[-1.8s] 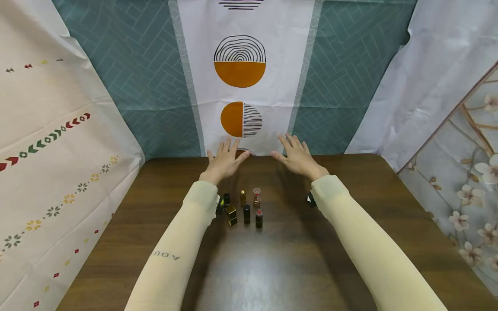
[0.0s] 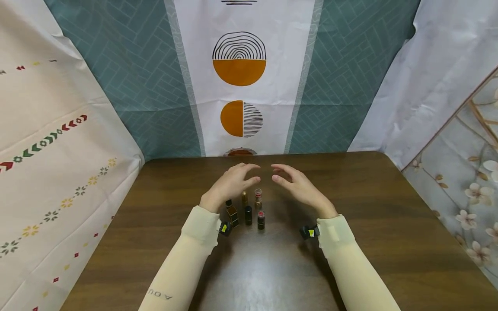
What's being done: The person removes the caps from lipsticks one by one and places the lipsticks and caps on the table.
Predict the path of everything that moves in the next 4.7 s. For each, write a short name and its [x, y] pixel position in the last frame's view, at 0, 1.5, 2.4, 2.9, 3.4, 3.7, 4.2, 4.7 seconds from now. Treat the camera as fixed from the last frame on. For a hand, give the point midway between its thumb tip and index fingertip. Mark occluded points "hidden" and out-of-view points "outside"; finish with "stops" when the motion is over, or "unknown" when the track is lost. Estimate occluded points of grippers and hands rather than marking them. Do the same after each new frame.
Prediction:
gold lipstick tube: [258, 201] [258, 201] [264, 188] [266, 185] [268, 183] stops
clear lipstick cap: [258, 194] [259, 193] [260, 182] [261, 181] stops
left hand: [258, 174] [260, 197] [262, 182] stops
right hand: [270, 172] [265, 190] [261, 188] [263, 187] [266, 184] [265, 184] [268, 180] [268, 181]

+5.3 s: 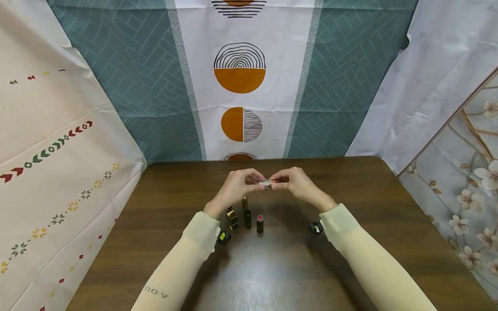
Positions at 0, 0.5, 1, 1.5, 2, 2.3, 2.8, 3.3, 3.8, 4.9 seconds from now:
gold lipstick tube: [268, 185] [269, 185] [273, 180] [276, 179] [284, 172] [289, 168] [297, 166] [303, 168] [304, 174] [306, 190]
clear lipstick cap: [263, 184] [263, 185] [258, 178] [260, 176] [268, 171] [272, 170] [278, 169] [284, 174] hidden hidden
left hand: [262, 185] [263, 185] [254, 178] [256, 176] [266, 172] [271, 169] [277, 169] [284, 174] [288, 180] [295, 189]
right hand: [268, 185] [268, 185] [275, 183] [277, 182] [286, 175] [290, 173] [298, 171] [303, 174] [304, 179] [304, 193]

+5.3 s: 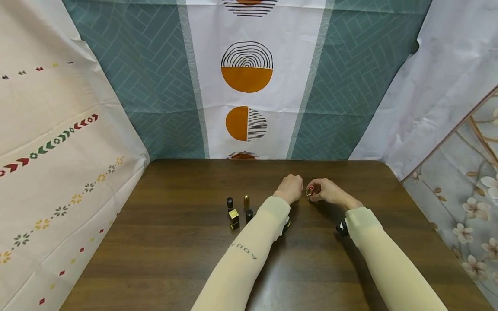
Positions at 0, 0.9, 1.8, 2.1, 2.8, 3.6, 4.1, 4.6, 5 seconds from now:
left hand: [298, 192] [299, 192] [301, 190] [299, 181] [292, 175] [282, 184] [274, 184] [269, 189] [269, 198]
right hand: [307, 197] [307, 196] [305, 193] [304, 187] [303, 173] [291, 176] [286, 185] [282, 194] [278, 200]

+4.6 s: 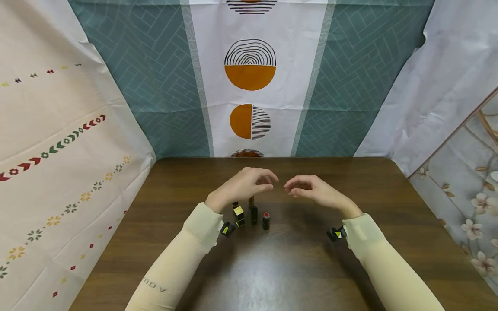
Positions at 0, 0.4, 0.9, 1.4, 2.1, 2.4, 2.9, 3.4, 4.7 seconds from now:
black lipstick tube with red tip: [266, 224] [266, 224] [266, 224] [266, 224] [266, 224] [268, 221] [276, 207] [277, 201] [281, 184]
translucent lipstick cap with pink top: [266, 216] [266, 216] [266, 216] [266, 216] [266, 215] [268, 213] [273, 201] [274, 196] [275, 182]
left hand: [273, 186] [273, 195] [273, 211] [272, 219] [268, 221] [269, 215] [273, 202] [274, 197] [273, 184]
right hand: [286, 191] [282, 197] [278, 205] [276, 208] [274, 211] [275, 211] [275, 205] [273, 202] [281, 181]

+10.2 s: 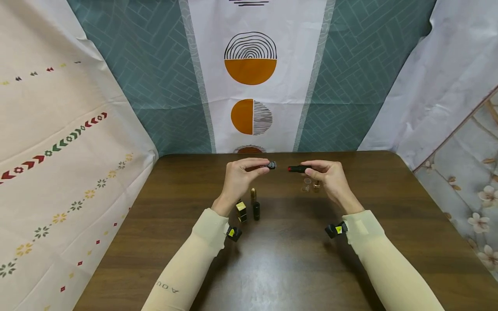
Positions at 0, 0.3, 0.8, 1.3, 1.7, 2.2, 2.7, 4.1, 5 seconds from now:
black lipstick tube with red tip: [299, 168] [298, 167] [298, 165] [303, 164] [303, 162] [306, 164] [313, 164] [327, 179] [321, 194]
translucent lipstick cap with pink top: [271, 165] [277, 165] [278, 168] [279, 171] [283, 172] [289, 173] [291, 170] [311, 186] [309, 194]
left hand: [269, 167] [273, 166] [274, 168] [278, 170] [282, 170] [286, 169] [294, 167] [312, 186] [312, 196]
right hand: [300, 167] [301, 166] [302, 165] [301, 163] [301, 162] [305, 166] [310, 166] [324, 182] [318, 195]

